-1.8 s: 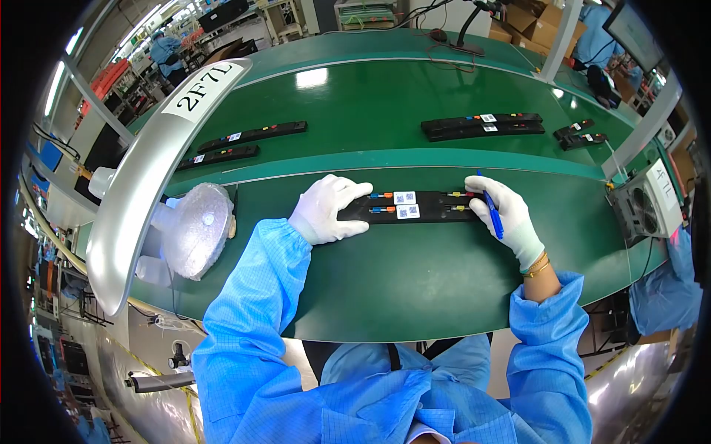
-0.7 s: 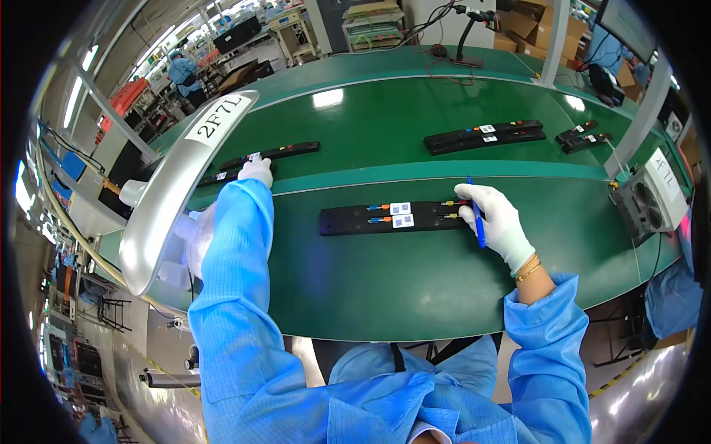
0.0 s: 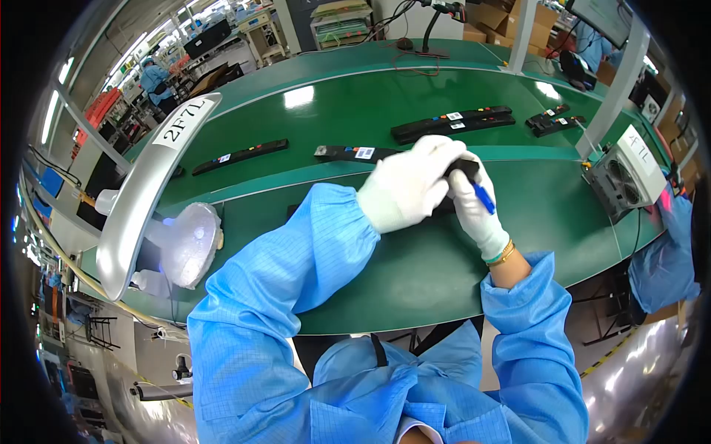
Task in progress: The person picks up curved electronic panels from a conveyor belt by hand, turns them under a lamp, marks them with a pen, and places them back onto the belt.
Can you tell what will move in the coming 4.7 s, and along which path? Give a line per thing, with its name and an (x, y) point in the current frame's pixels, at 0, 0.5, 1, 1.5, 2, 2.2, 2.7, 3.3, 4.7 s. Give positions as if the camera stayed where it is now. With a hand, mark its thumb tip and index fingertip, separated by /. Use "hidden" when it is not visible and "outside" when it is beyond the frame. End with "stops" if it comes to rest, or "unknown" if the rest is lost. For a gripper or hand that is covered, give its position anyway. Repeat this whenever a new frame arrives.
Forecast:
blue pen: (482, 195) (498, 180) (502, 186) (497, 182) (496, 180) (496, 179) (496, 182) (500, 184) (492, 185)
curved black electronic panel: (389, 157) (373, 166) (346, 175) (336, 179) (369, 168) (369, 166) (332, 177) (354, 168) (151, 238)
left hand: (436, 183)/(452, 152) (309, 195)/(290, 164) (308, 202)/(297, 175) (295, 196)/(296, 178) (302, 198)/(294, 181) (301, 202)/(292, 187) (293, 204)/(291, 201) (291, 204)/(288, 199) (153, 303)/(132, 291)
right hand: (454, 171)/(448, 150) (483, 161)/(468, 140) (483, 159)/(467, 138) (489, 155)/(459, 143) (488, 153)/(462, 141) (487, 153)/(463, 139) (479, 155)/(459, 137) (480, 157)/(467, 136) (470, 156)/(459, 146)

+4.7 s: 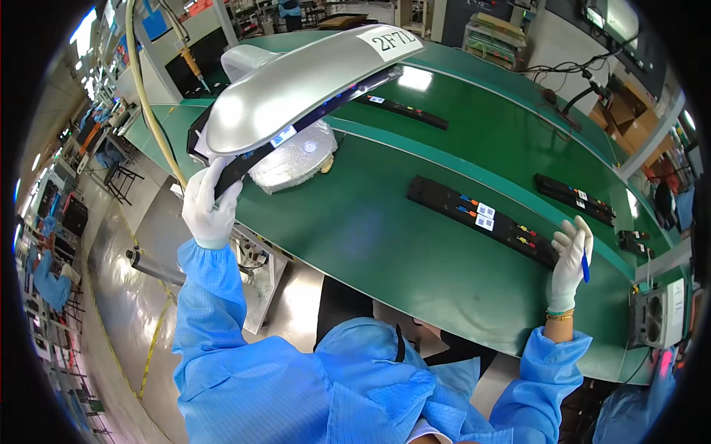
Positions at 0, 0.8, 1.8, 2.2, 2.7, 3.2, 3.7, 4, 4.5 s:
blue pen: (584, 262) (567, 248) (568, 247) (566, 261) (581, 266) (577, 258) (570, 254) (565, 252) (587, 262)
curved black electronic panel: (306, 120) (499, 219) (534, 232) (541, 232) (539, 231) (498, 145) stops
curved black electronic panel: (400, 109) (400, 109) (400, 109) (400, 109) (400, 109) (400, 109) (398, 107) (470, 93) (559, 222)
curved black electronic panel: (482, 223) (482, 223) (482, 223) (527, 244) (527, 240) (496, 154) (497, 159) stops
left hand: (237, 183)/(224, 159) (440, 202)/(452, 178) (475, 226)/(496, 198) (485, 230)/(515, 202) (501, 231)/(526, 196) (468, 149)/(481, 126) (400, 112)/(405, 106) (444, 104)/(451, 91) (484, 202)/(510, 176)
right hand: (584, 231)/(577, 218) (561, 227)/(566, 217) (548, 230)/(541, 232) (556, 227)/(559, 218) (581, 239)/(586, 226) (572, 229)/(581, 222) (563, 230)/(572, 219) (555, 229)/(561, 213) (577, 238)/(577, 217)

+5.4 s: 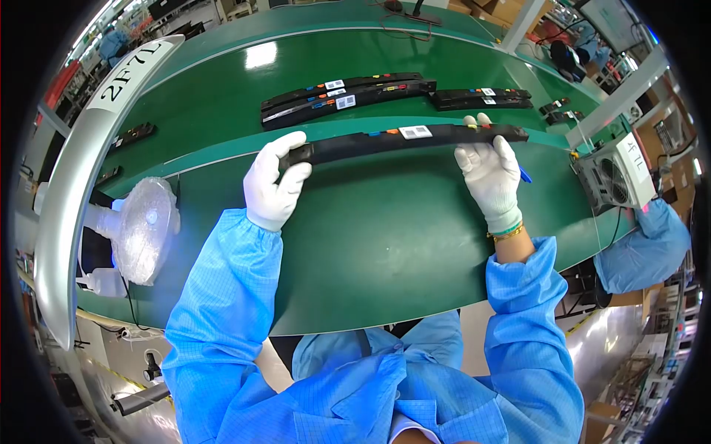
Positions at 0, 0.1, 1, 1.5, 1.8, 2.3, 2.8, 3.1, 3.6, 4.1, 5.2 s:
blue pen: (518, 169) (517, 169) (511, 165) (505, 164) (506, 163) (505, 159) (497, 158) (494, 159) (496, 164) (464, 167) (448, 173)
curved black electronic panel: (405, 135) (406, 134) (432, 140) (394, 147) (419, 144) (438, 149) (217, 108) (116, 202) (191, 175) (410, 164) (395, 152)
left hand: (300, 160)/(296, 138) (292, 154)/(296, 138) (282, 175)/(283, 167) (281, 179)/(286, 176) (282, 178)/(282, 179) (301, 175)/(297, 145) (188, 197)/(166, 180) (125, 288)/(100, 279) (171, 253)/(147, 235) (332, 181)/(335, 159) (307, 176)/(312, 149)
right hand: (502, 138)/(482, 115) (499, 138)/(479, 116) (489, 144)/(478, 115) (482, 147)/(473, 113) (484, 147)/(473, 114) (486, 147)/(476, 119) (490, 140)/(464, 117) (489, 141)/(460, 118) (482, 140)/(467, 116) (430, 159)/(419, 160) (433, 157)/(433, 137)

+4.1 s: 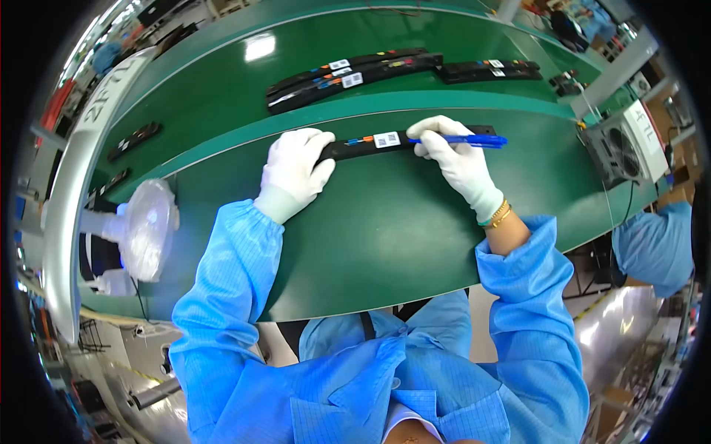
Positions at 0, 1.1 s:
blue pen: (461, 140) (446, 147)
curved black electronic panel: (400, 140) (379, 135)
left hand: (326, 163)/(327, 141) (300, 160)/(302, 133)
right hand: (423, 133)/(412, 135) (429, 131)/(427, 110)

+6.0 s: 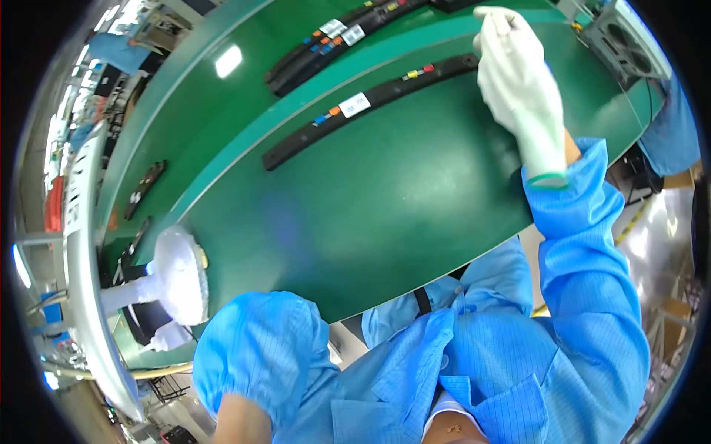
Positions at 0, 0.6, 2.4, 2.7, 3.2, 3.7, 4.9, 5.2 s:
blue pen: hidden (495, 37) (423, 171) (403, 225) (424, 238) (404, 155) (410, 143) (391, 143)
right hand: (500, 26)/(481, 17) (467, 26)/outside (395, 174)/(393, 175) (387, 225)/(392, 225) (396, 229)/(399, 243) (385, 159)/(383, 155) (385, 139)/(378, 143) (375, 146)/(363, 146)

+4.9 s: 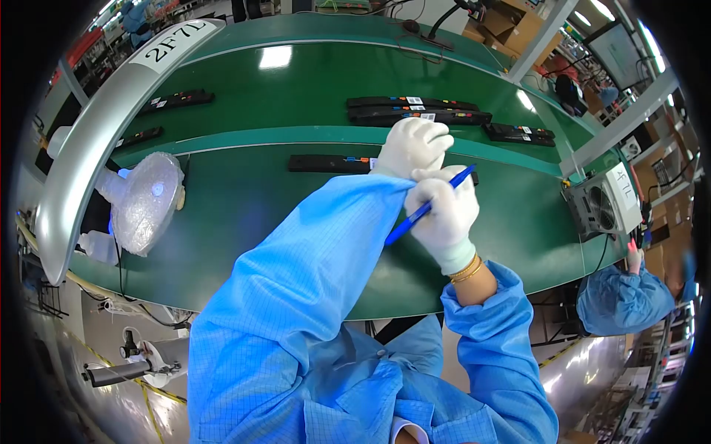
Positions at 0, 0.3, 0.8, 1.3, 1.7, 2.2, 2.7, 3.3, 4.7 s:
blue pen: (430, 205) (413, 201) (450, 196) (435, 179) (464, 163) (483, 169) (483, 173) (487, 162) (477, 171)
curved black electronic panel: (380, 165) (380, 165) (380, 165) (367, 166) (367, 149) (373, 147) (368, 150) stops
left hand: (440, 151)/(449, 139) (404, 90)/(416, 90) (428, 142)/(435, 126) (309, 180)/(306, 160) (299, 163)/(288, 138) (288, 154)/(281, 129) (282, 149)/(253, 112) (282, 160)/(267, 124) (267, 170)/(260, 165)
right hand: (413, 196)/(415, 194) (400, 198)/(398, 192) (419, 178)/(440, 173) (428, 180)/(435, 170) (446, 162)/(462, 150) (468, 153)/(488, 145) (471, 154)/(483, 140) (476, 153)/(480, 141) (468, 161)/(473, 158)

